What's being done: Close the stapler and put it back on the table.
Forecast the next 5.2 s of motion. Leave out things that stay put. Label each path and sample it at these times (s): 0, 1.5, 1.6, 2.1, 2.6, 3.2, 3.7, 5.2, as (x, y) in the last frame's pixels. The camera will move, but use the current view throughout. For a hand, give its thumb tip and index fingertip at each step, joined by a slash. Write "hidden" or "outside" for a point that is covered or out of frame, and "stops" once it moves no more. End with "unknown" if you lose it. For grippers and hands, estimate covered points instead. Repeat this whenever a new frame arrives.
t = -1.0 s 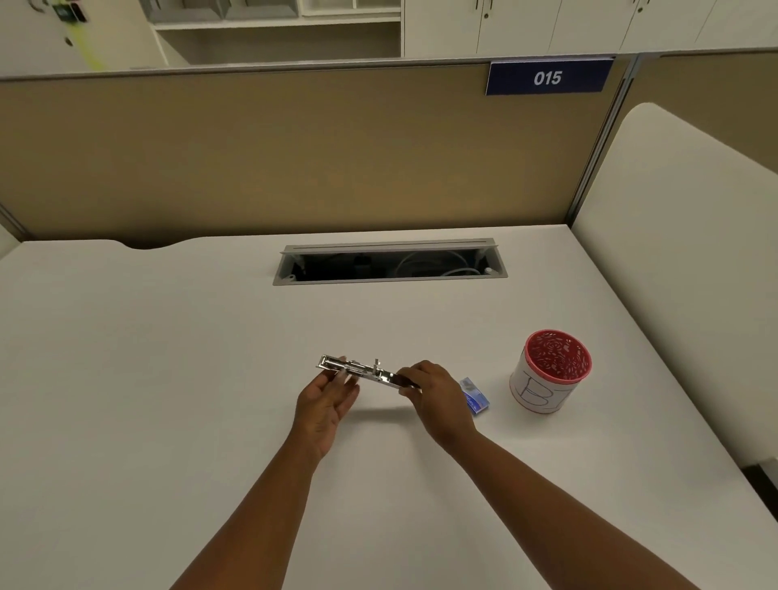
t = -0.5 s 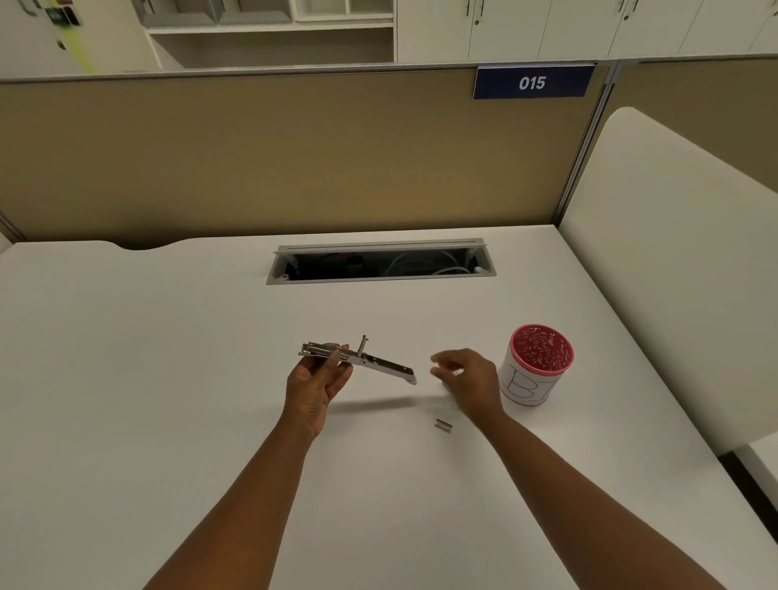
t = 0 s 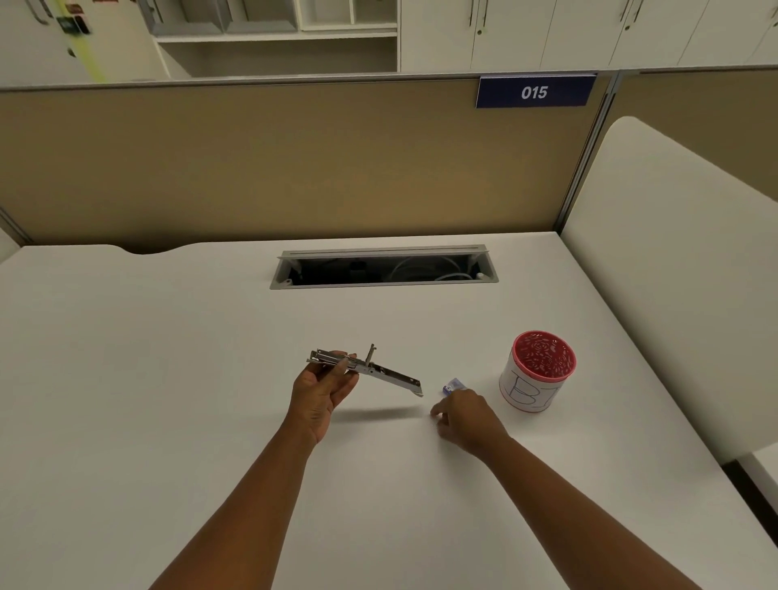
silver metal stapler: (366, 369) (377, 377) (376, 378) (383, 375) (393, 375) (391, 365) (391, 366) (401, 367)
left hand: (346, 363)/(345, 355) (376, 382)/(377, 372) (378, 385)/(377, 375) (373, 377)/(374, 370) (383, 394)/(380, 380) (375, 381)/(374, 369) (370, 374)/(368, 363) (392, 379)/(383, 334)
right hand: (444, 419)/(433, 417) (383, 375)/(381, 371) (385, 376)/(381, 373) (388, 396)/(391, 356) (407, 373)/(404, 357) (410, 370)/(396, 354) (411, 378)/(402, 349) (389, 381)/(392, 353)

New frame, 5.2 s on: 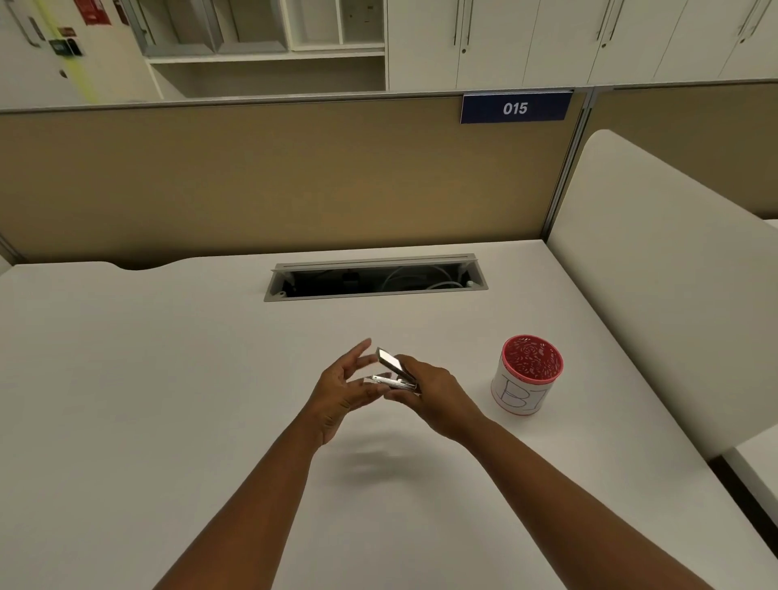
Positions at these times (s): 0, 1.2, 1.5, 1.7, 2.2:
silver metal stapler: (394, 373) (390, 382) (394, 392) (393, 398) (389, 401)
left hand: (385, 385)/(376, 342) (372, 400)/(371, 367) (370, 412)/(366, 377) (363, 420)/(367, 383) (362, 419)/(364, 388)
right hand: (382, 387)/(385, 360) (406, 394)/(401, 376) (415, 397)/(407, 381) (420, 402)/(411, 399) (432, 403)/(415, 412)

